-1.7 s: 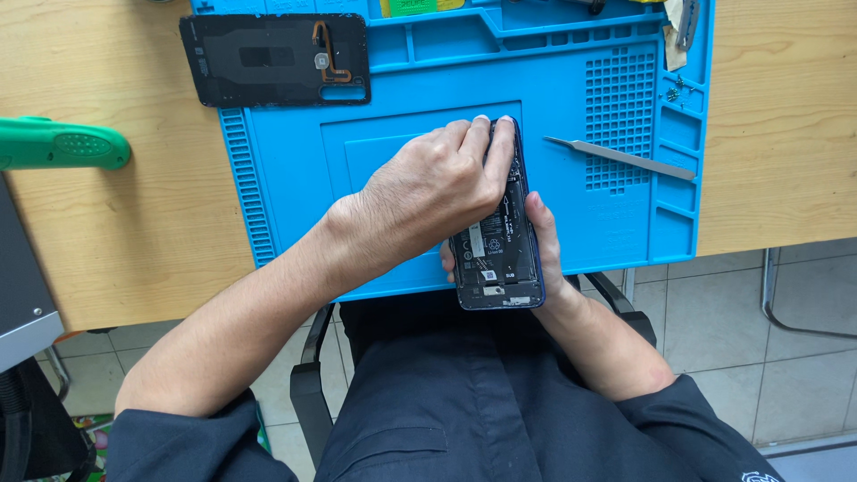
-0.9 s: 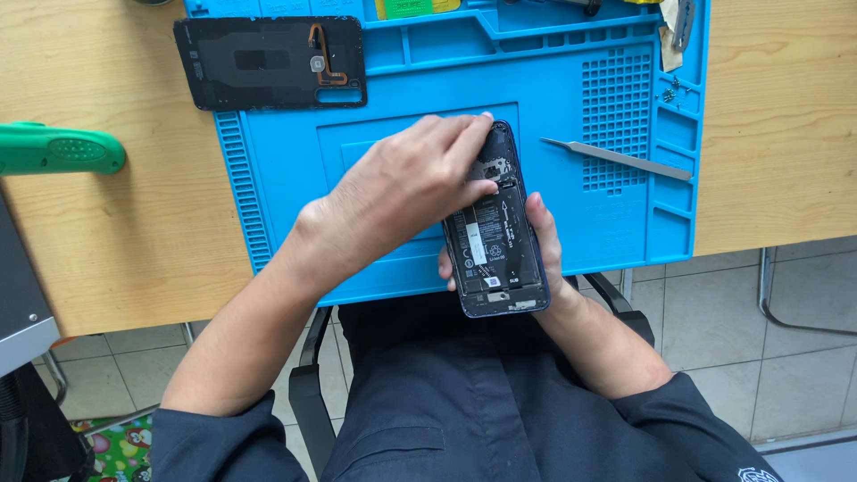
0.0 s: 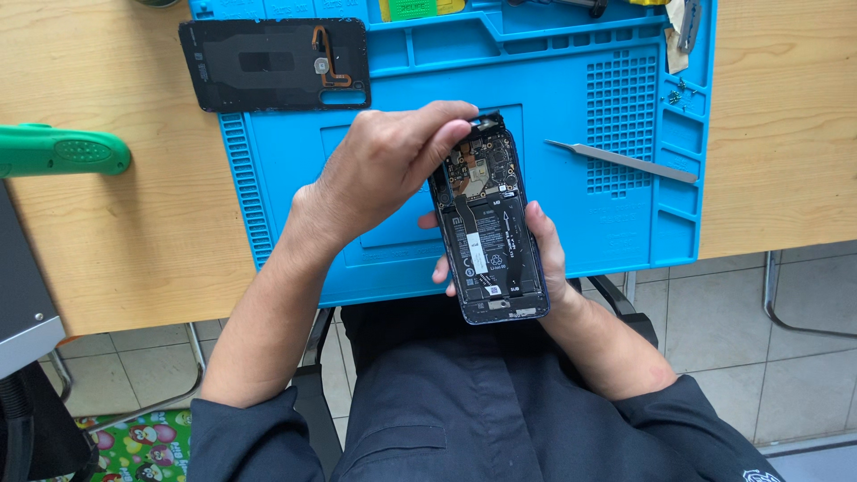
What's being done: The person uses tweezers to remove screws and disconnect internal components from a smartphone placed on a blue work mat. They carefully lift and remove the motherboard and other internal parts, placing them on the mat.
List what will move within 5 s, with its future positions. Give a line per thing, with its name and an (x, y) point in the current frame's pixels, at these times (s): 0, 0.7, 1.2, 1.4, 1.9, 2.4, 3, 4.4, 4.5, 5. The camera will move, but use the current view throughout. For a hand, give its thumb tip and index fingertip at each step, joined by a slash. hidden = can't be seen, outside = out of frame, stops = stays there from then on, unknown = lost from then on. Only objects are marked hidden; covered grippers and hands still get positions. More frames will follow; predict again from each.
opened smartphone with exposed battery: (490, 226) (479, 229) (468, 222) (474, 221) (492, 201) (474, 182) stops
black motherboard cover plate: (475, 125) (458, 112) (449, 108) (378, 51) (311, 141) (344, 169) (310, 168) (459, 207) (457, 206) (326, 138)
metal tweezers: (624, 161) (624, 161) (624, 161) (624, 161) (624, 161) (624, 161) (618, 157) (612, 131) stops
left hand: (464, 144)/(474, 116) (448, 112)/(452, 104) (435, 100)/(442, 102) (338, 34)/(355, 44) (273, 139)/(282, 134) (331, 180)/(293, 125) (290, 175)/(260, 153) (411, 195)/(419, 188) (411, 194)/(419, 189) (282, 147)/(239, 106)
right hand: (532, 208)/(445, 199) (523, 210)/(442, 195) (513, 209)/(440, 194) (522, 209)/(444, 192) (503, 180)/(462, 172) (460, 189)/(448, 149) (604, 180)/(607, 141) (473, 219)/(480, 247) (476, 215)/(480, 246) (546, 155)/(538, 129)

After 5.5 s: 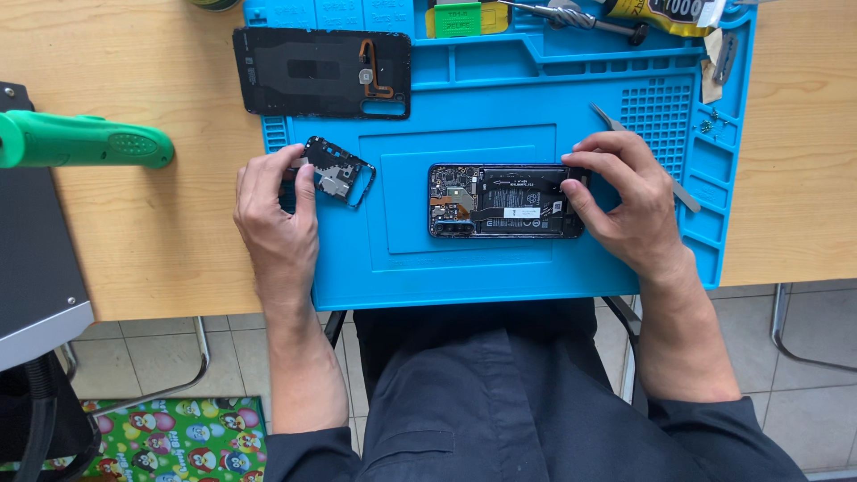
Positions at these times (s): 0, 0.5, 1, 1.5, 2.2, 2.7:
left hand: (304, 168)/(305, 149) (439, 242)/(422, 177) (450, 253)/(437, 171) stops
right hand: (566, 181)/(565, 164) (554, 179)/(554, 165) (491, 192)/(486, 186) (481, 193)/(483, 189) (482, 198)/(477, 191) (485, 201)/(465, 207)

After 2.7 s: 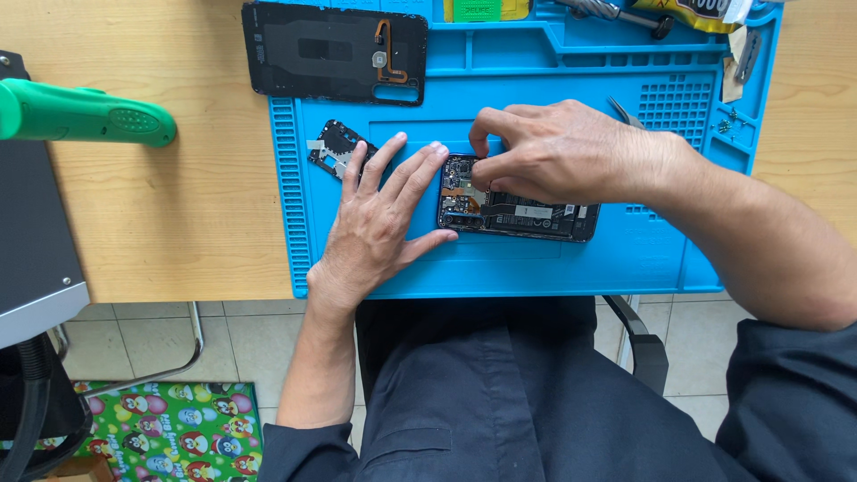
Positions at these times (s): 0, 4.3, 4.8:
right hand: (499, 191)/(478, 196) outside unknown

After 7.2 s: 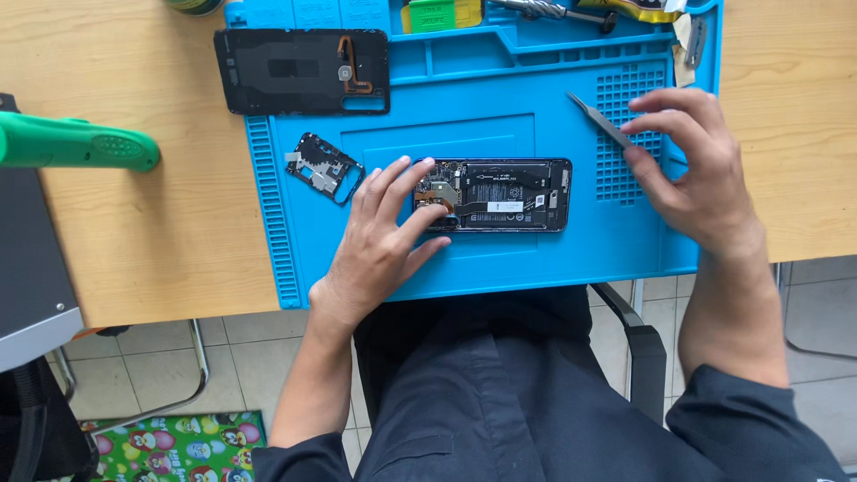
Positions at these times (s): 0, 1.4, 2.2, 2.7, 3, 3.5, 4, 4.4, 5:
opened smartphone with exposed battery: (491, 195) (491, 195) (482, 197) (476, 195) stops
metal tweezers: (620, 141) (620, 140) (670, 141) hidden hidden hidden hidden hidden hidden
left hand: (449, 239)/(445, 210) (450, 224)/(442, 210) (442, 248)/(436, 178) (435, 236)/(436, 171) (433, 235)/(434, 170) stops
right hand: (625, 151)/(629, 132) (616, 153)/(630, 136) (656, 142)/(668, 122) (561, 196)/(541, 172) (564, 208)/(529, 183) (560, 211)/(507, 193) (564, 206)/(506, 193) (565, 206)/(506, 195) (563, 213)/(517, 196)

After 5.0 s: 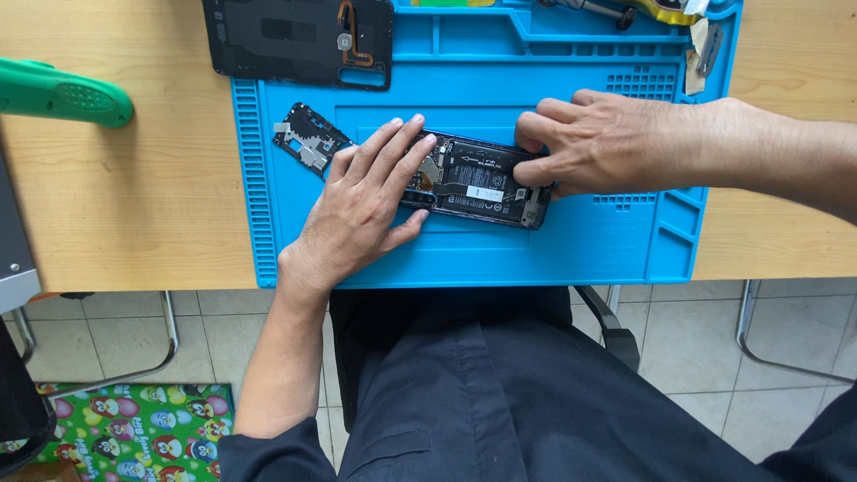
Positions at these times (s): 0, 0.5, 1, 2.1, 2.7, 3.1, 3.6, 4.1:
opened smartphone with exposed battery: (474, 179) (485, 178) (488, 168) stops
small black speaker module: hidden (551, 206) (571, 192) (495, 224) (478, 220) (485, 219) (486, 231) (516, 218)
left hand: (428, 216)/(433, 146) (433, 213)/(435, 137) (453, 218)/(440, 122) (495, 239)/(510, 225) (460, 210)/(468, 205) (460, 209)/(469, 206) (465, 216)/(467, 223) (499, 231)/(503, 176)
right hand: (565, 205)/(521, 183) (579, 196)/(548, 191) (580, 196)/(572, 182) (494, 238)/(494, 231) (474, 232)/(472, 240) (483, 232)/(479, 230) (496, 238)/(491, 246) (526, 218)/(523, 264)

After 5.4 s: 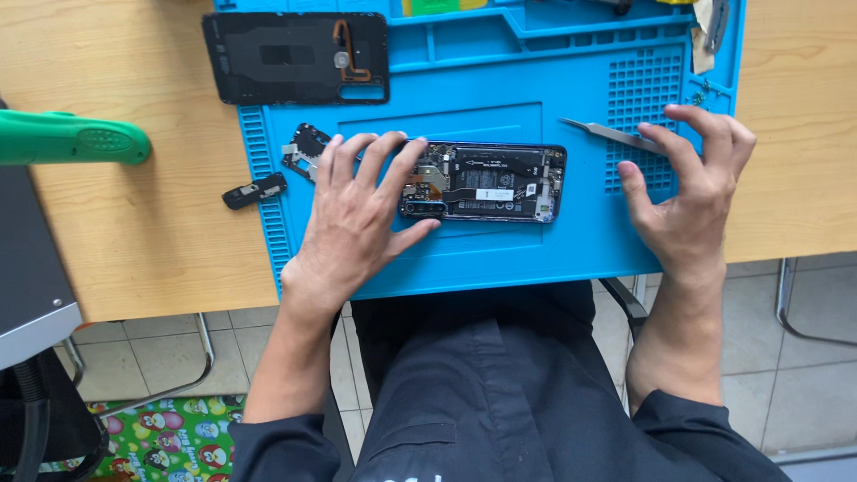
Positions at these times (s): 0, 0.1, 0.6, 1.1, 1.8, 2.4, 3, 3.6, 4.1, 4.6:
left hand: (439, 228)/(423, 146) (440, 233)/(420, 156) (451, 242)/(445, 177) (450, 239)/(417, 163) (450, 240)/(417, 165) (449, 241)/(416, 165) (450, 238)/(417, 164) (454, 240)/(418, 162) (448, 238)/(410, 158) (326, 121)/(303, 12)
right hand: (624, 164)/(643, 135) (620, 167)/(637, 140) (534, 231)/(558, 169) (532, 234)/(561, 166) (532, 233)/(546, 181) (553, 213)/(578, 168) (552, 209)/(566, 175) (543, 181)/(556, 171) (544, 178)/(556, 173) (543, 186)/(551, 169)

